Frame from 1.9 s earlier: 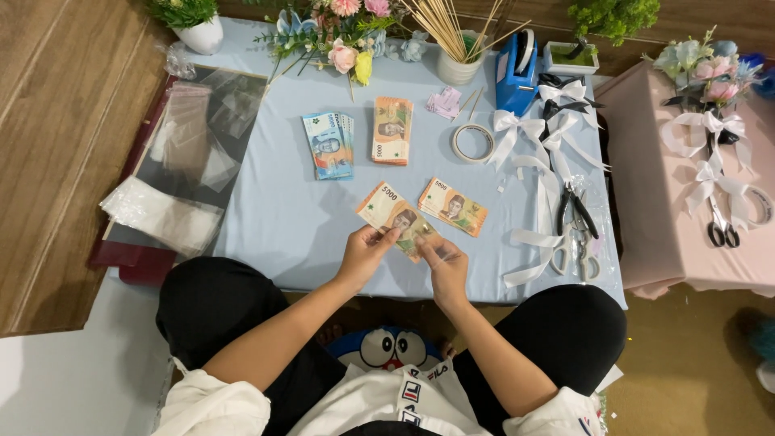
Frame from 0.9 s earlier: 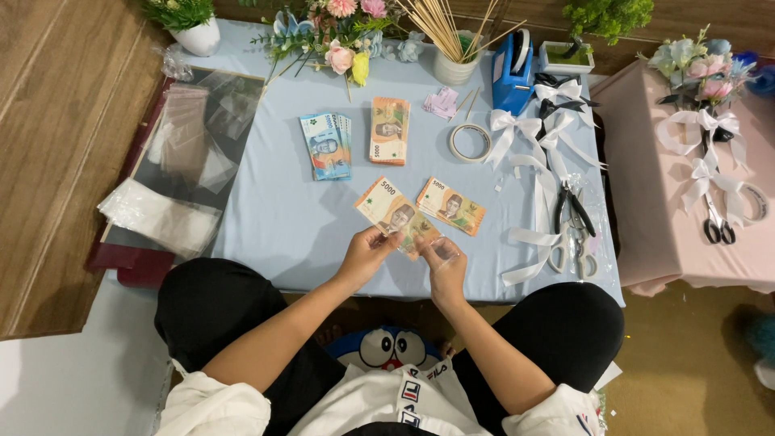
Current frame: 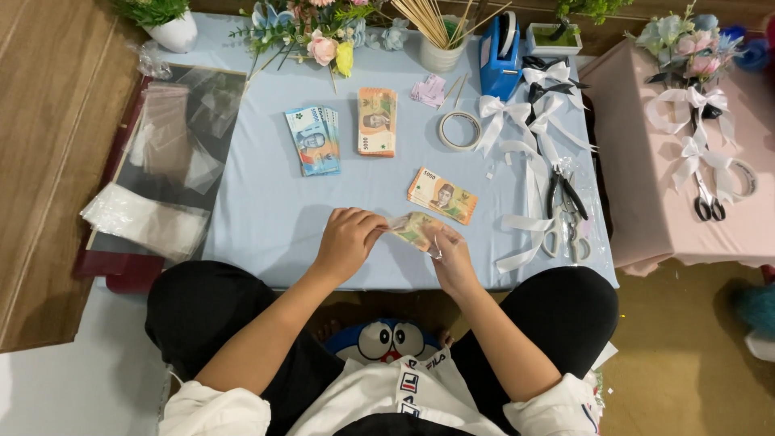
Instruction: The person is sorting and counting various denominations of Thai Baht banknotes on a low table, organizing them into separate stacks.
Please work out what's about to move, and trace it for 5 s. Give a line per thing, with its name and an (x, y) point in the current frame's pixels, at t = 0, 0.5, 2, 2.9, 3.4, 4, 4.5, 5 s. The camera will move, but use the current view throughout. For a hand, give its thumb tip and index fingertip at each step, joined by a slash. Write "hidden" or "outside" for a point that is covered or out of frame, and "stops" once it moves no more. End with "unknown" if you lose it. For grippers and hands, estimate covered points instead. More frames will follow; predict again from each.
orange 5000 banknote in clear sleeve: (419, 231) (393, 246) (389, 239) (398, 224) (395, 257) (350, 176) (371, 115) (375, 118)
left hand: (383, 227)/(385, 228) (383, 258)/(370, 230) (379, 221)/(374, 208) (386, 225)/(385, 224) (388, 223)/(387, 221) (337, 160)/(336, 157) (355, 99)/(349, 97) (292, 133)/(295, 124)
right hand: (432, 232)/(423, 233) (394, 258)/(387, 247) (403, 243)/(418, 221) (418, 225)/(418, 226) (406, 232)/(413, 234) (432, 247)/(445, 228) (443, 237)/(457, 220) (455, 205)/(463, 184)

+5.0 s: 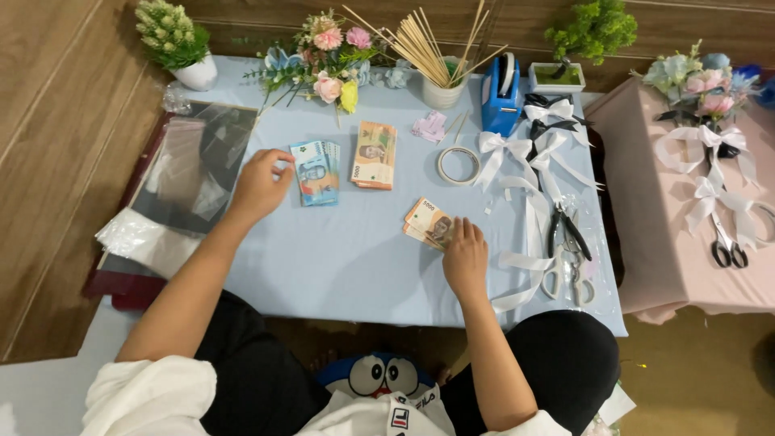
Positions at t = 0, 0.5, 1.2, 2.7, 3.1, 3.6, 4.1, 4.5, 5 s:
clear plastic sleeve: hidden hidden hidden (384, 271) (382, 274) (395, 278) (402, 285) (412, 275) (362, 279)
left hand: (289, 170)/(292, 161) (196, 187)/(167, 194) (179, 191)/(178, 191) (383, 278)/(386, 272) (387, 283)/(387, 279) (385, 281)/(387, 281) (373, 296)/(370, 294) (350, 253)/(344, 250) (377, 271)/(384, 271)
right hand: (449, 243)/(457, 221) (445, 248)/(459, 223) (448, 244)/(457, 229) (389, 279)/(388, 269) (391, 278)/(391, 276) (406, 269)/(407, 272) (433, 265)/(431, 270) (440, 253)/(433, 256) (363, 303)/(367, 300)

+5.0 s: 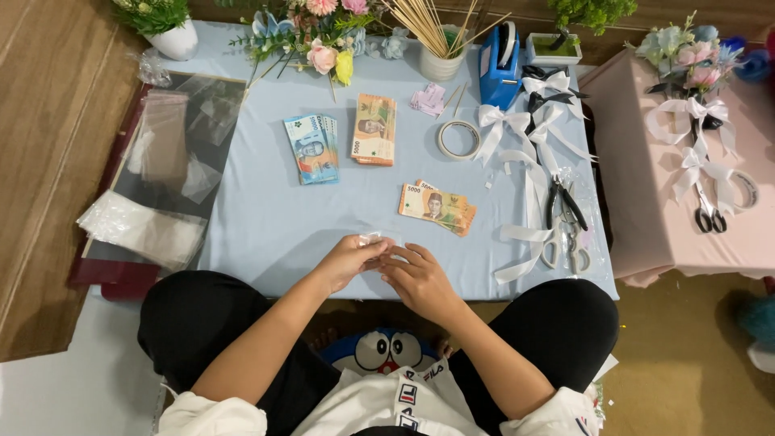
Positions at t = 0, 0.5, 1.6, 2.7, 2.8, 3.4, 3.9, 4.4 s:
orange 5000 banknote: (432, 205) (432, 203) (420, 226) (392, 255) stops
clear plastic sleeve: (374, 252) (367, 237) (336, 208) (345, 204) stops
left hand: (387, 244)/(394, 244) (371, 236)/(368, 219) (351, 209)/(345, 196) (354, 207)/(347, 202) (356, 206)/(349, 202) (359, 209)/(352, 202) (365, 213)/(358, 205) (371, 218)/(361, 209)
right hand: (378, 275)/(381, 272) (453, 214)/(459, 194) (440, 239)/(444, 228) (397, 248)/(391, 244) (393, 250)/(387, 247) (400, 253)/(398, 248) stops

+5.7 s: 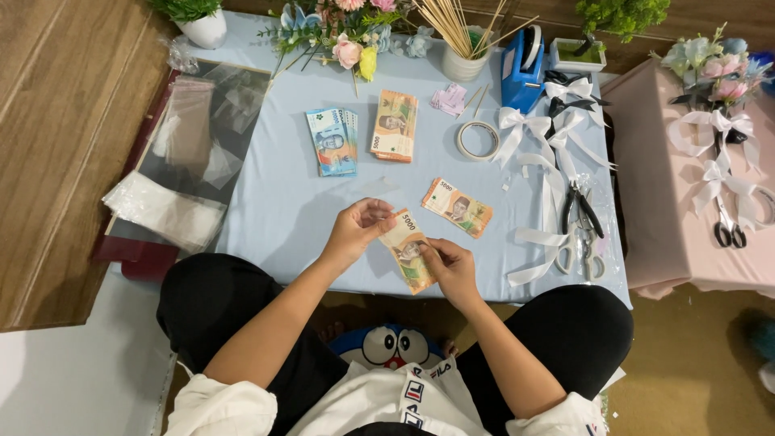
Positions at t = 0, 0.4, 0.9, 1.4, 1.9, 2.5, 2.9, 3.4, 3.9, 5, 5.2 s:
orange 5000 banknote: (409, 252) (408, 254) (411, 250) (410, 252) (404, 244) (400, 240) (398, 232) stops
clear plastic sleeve: (379, 203) (387, 206) (390, 213) (390, 213) (391, 213) (389, 212) (385, 209) (387, 210) (393, 215) stops
left hand: (397, 223)/(390, 207) (402, 225)/(396, 213) (405, 228)/(397, 216) (410, 233)/(401, 222) (405, 226)/(398, 219) (404, 223)/(396, 218) (399, 215)/(392, 217) (400, 216)/(394, 219) (408, 225)/(400, 219) stops

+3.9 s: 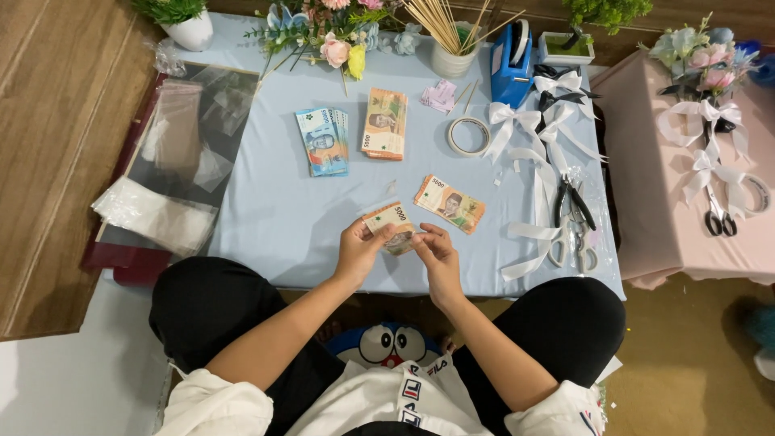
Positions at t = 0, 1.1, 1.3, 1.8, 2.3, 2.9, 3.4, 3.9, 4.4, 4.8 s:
right hand: (413, 238)/(411, 241) (418, 233)/(414, 242) (417, 234)/(412, 242) (415, 237)/(408, 239) (416, 238)/(413, 241) (406, 247)/(409, 238) (411, 243)/(424, 231) (408, 243)/(412, 241) (410, 242)/(416, 243) (411, 242)/(417, 245)

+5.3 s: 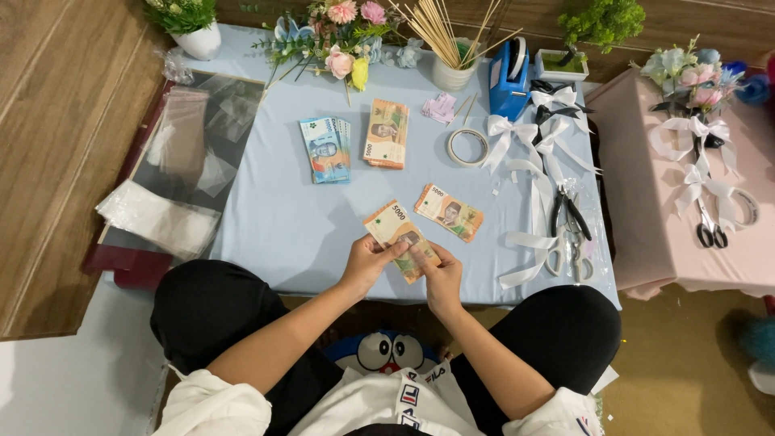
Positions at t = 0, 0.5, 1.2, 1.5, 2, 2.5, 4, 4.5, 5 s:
right hand: (404, 243)/(408, 241) (415, 246)/(419, 248) (413, 248)/(426, 266) (413, 248)/(426, 267) (416, 246)/(432, 267) (409, 244)/(421, 254) (409, 248)/(418, 261) (409, 248)/(420, 262) (403, 251)/(416, 267)

